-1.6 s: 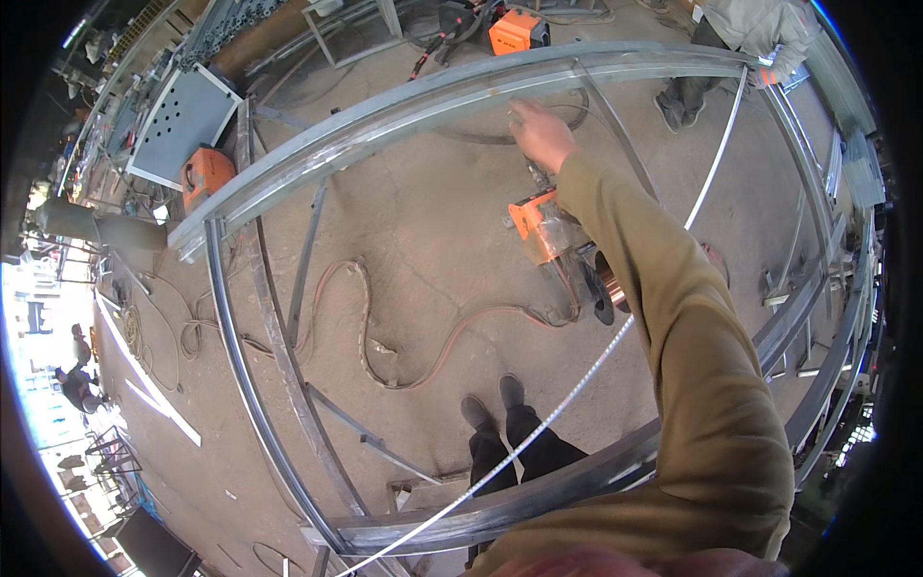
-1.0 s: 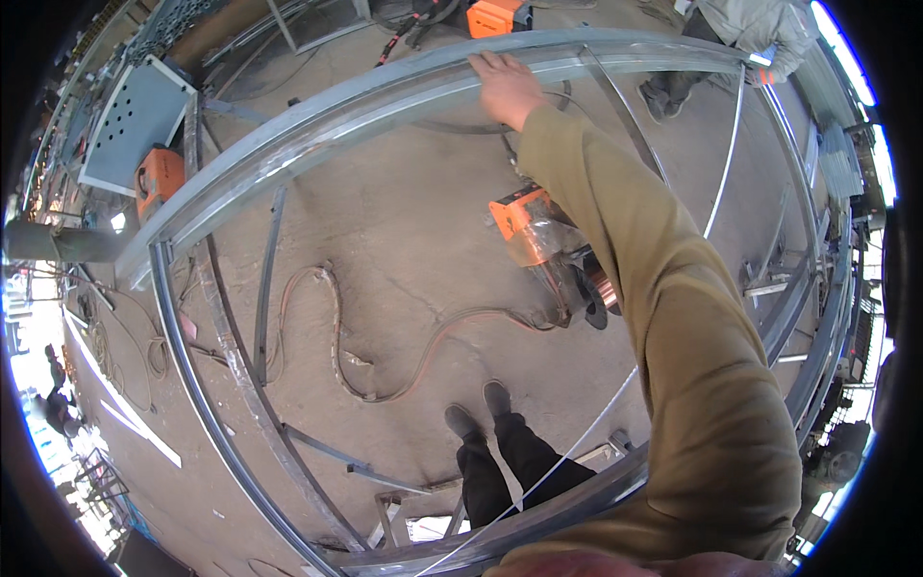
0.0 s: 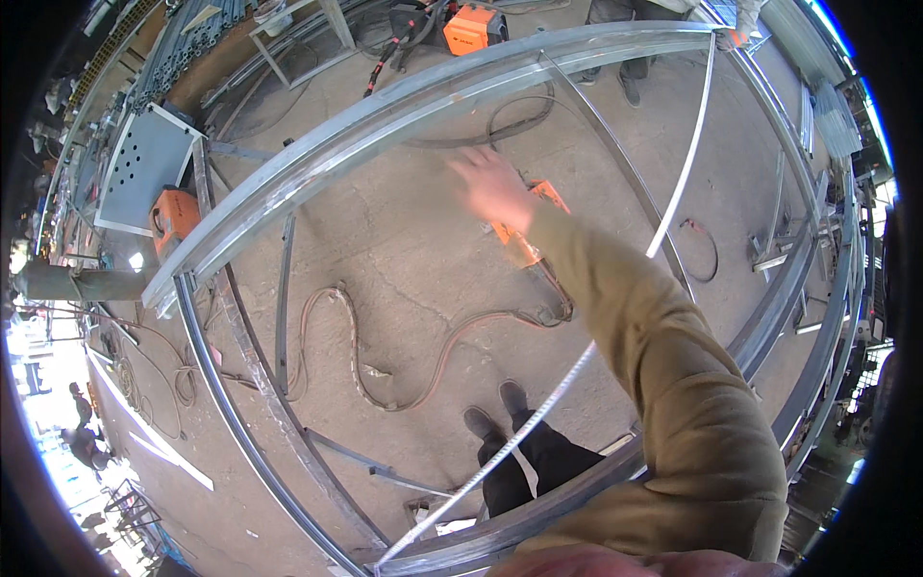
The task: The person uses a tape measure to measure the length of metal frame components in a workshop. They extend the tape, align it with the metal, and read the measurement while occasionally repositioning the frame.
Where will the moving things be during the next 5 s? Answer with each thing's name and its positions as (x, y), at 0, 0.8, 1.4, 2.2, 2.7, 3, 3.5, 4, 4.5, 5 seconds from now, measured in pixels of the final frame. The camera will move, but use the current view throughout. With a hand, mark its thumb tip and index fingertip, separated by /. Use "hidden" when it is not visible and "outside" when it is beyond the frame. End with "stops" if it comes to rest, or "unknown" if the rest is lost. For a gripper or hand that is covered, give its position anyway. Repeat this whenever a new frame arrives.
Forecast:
green and silver tape measure: (397, 548) outside (481, 559) (501, 570) (500, 546) (502, 555) (503, 569) stops
large rectangular steel frame: (591, 488) (591, 488) (591, 488) (591, 488) (591, 488) (591, 488) (601, 482) (590, 457) (595, 458) (598, 466)
left hand: (383, 565)/(378, 570) (430, 568)/(422, 569) (484, 555)/(484, 557) (507, 569)/(501, 560) (506, 541)/(503, 537) (505, 548)/(501, 548) (501, 558)/(502, 562) stops
right hand: (465, 191)/(454, 159) (601, 326)/(582, 321) (550, 487)/(534, 491) (556, 531)/(541, 538) (567, 510)/(556, 477) (544, 290)/(536, 265) (448, 109)/(443, 77) (438, 98)/(429, 76) (452, 94)/(438, 79) (457, 90)/(435, 73)

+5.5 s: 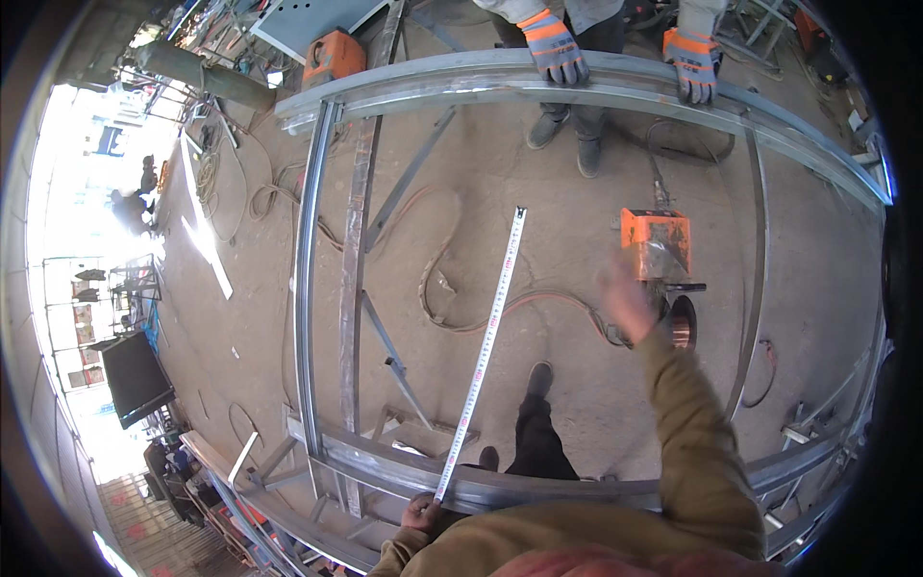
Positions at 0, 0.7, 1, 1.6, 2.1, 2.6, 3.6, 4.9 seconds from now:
green and silver tape measure: (433, 509) (435, 493) (444, 481) (427, 482) (458, 489) (471, 484) (548, 505) (588, 511)
large rectangular steel frame: (584, 495) (583, 480) (574, 473) (571, 449) (571, 449) (594, 459) (618, 523) (536, 485)
left hand: (439, 502)/(439, 505) (441, 485)/(442, 485) (448, 478)/(449, 473) (426, 473)/(432, 474) (461, 488)/(463, 484) (475, 477)/(476, 471) (552, 501)/(550, 496) (338, 445)/(333, 440)
right hand: (601, 279)/(613, 247) (550, 486)/(558, 478) (539, 491)/(550, 479) (559, 457)/(574, 433) (755, 396)/(765, 388) (687, 464)/(708, 450) (560, 508)/(554, 493) (610, 497)/(601, 497)

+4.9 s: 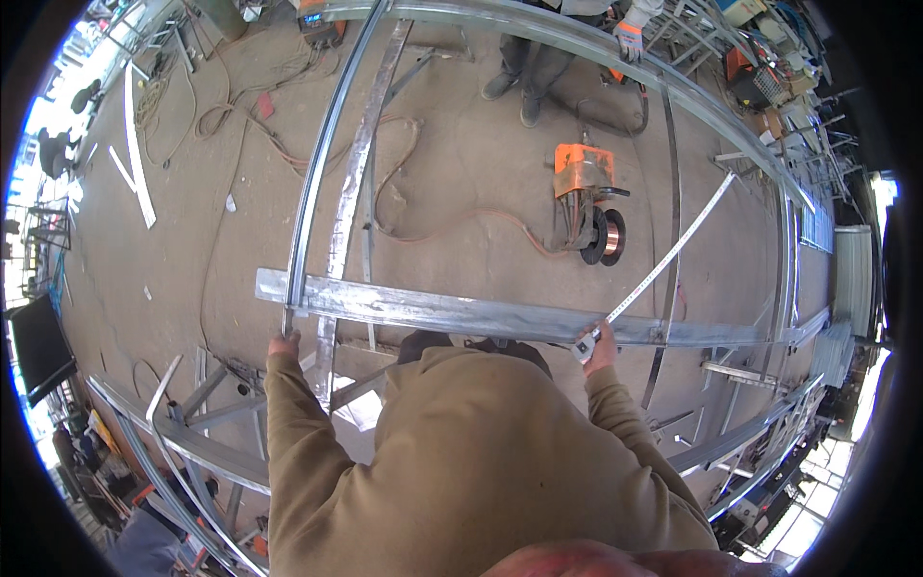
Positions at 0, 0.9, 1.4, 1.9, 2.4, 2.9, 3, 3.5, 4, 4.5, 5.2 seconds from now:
green and silver tape measure: (587, 343) (586, 343) (587, 343) (591, 341) (592, 343) (583, 344) (581, 345) (576, 335) (572, 355) (582, 307) (582, 321)
large metal C-clamp: hidden hidden hidden hidden hidden hidden hidden (532, 413) (532, 413) (532, 413) (510, 404)
large rectangular steel frame: (534, 322) (535, 321) (527, 318) (515, 316) (512, 317) (537, 322) (534, 323) (552, 319) (656, 337) stops
left hand: (296, 331)/(287, 332) (296, 322)/(297, 326) (296, 325)/(296, 329) (297, 326)/(297, 330) (297, 327)/(295, 333) (290, 324)/(289, 326) (288, 324)/(286, 327) (413, 311)/(407, 295) (585, 355)/(578, 351) (610, 292)/(607, 288) (615, 305)/(617, 286)
right hand: (605, 319)/(596, 324) (606, 323)/(599, 325) (606, 322)/(599, 324) (612, 321)/(602, 324) (609, 320)/(601, 324) (605, 325)/(597, 327) (603, 326)/(596, 327) (596, 326)/(587, 321) (592, 357)/(578, 353) (536, 400)/(531, 403) (492, 394)/(488, 405)

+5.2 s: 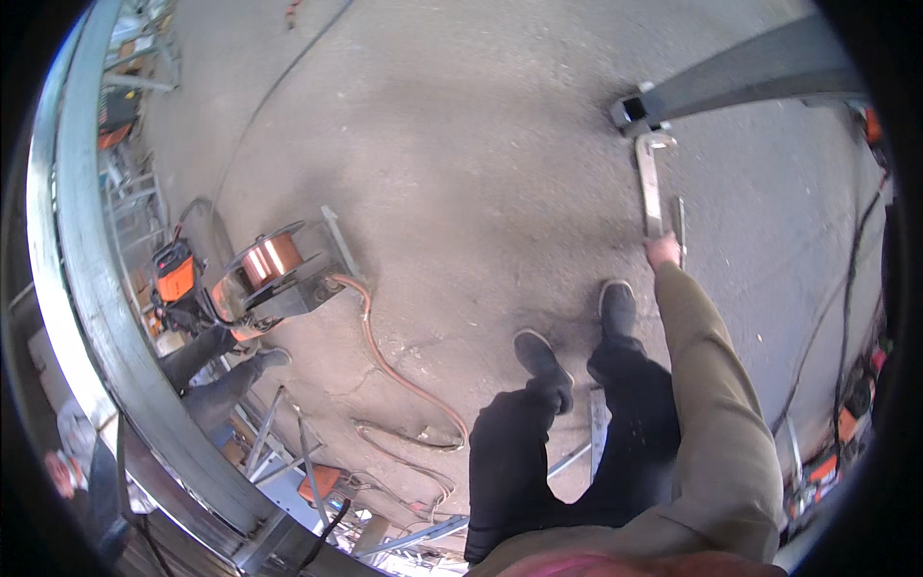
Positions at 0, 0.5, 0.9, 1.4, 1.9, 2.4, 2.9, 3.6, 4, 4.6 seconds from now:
large metal C-clamp: (655, 195) (650, 195) (656, 219) hidden (95, 467) (103, 409) (131, 469) stops
large rectangular steel frame: (123, 368) (123, 368) (123, 368) (123, 368) (123, 368) (123, 368) (300, 519) (370, 472) (366, 452) (365, 449)
left hand: (228, 562)/(216, 529) outside (268, 576)/(255, 549) outside/(343, 563) outside/(382, 571) outside/(404, 575) outside outside/(400, 575) outside/(394, 576) outside/(393, 574)
right hand: (645, 240)/(666, 234) (642, 244)/(658, 233) (678, 282)/(684, 262) unknown

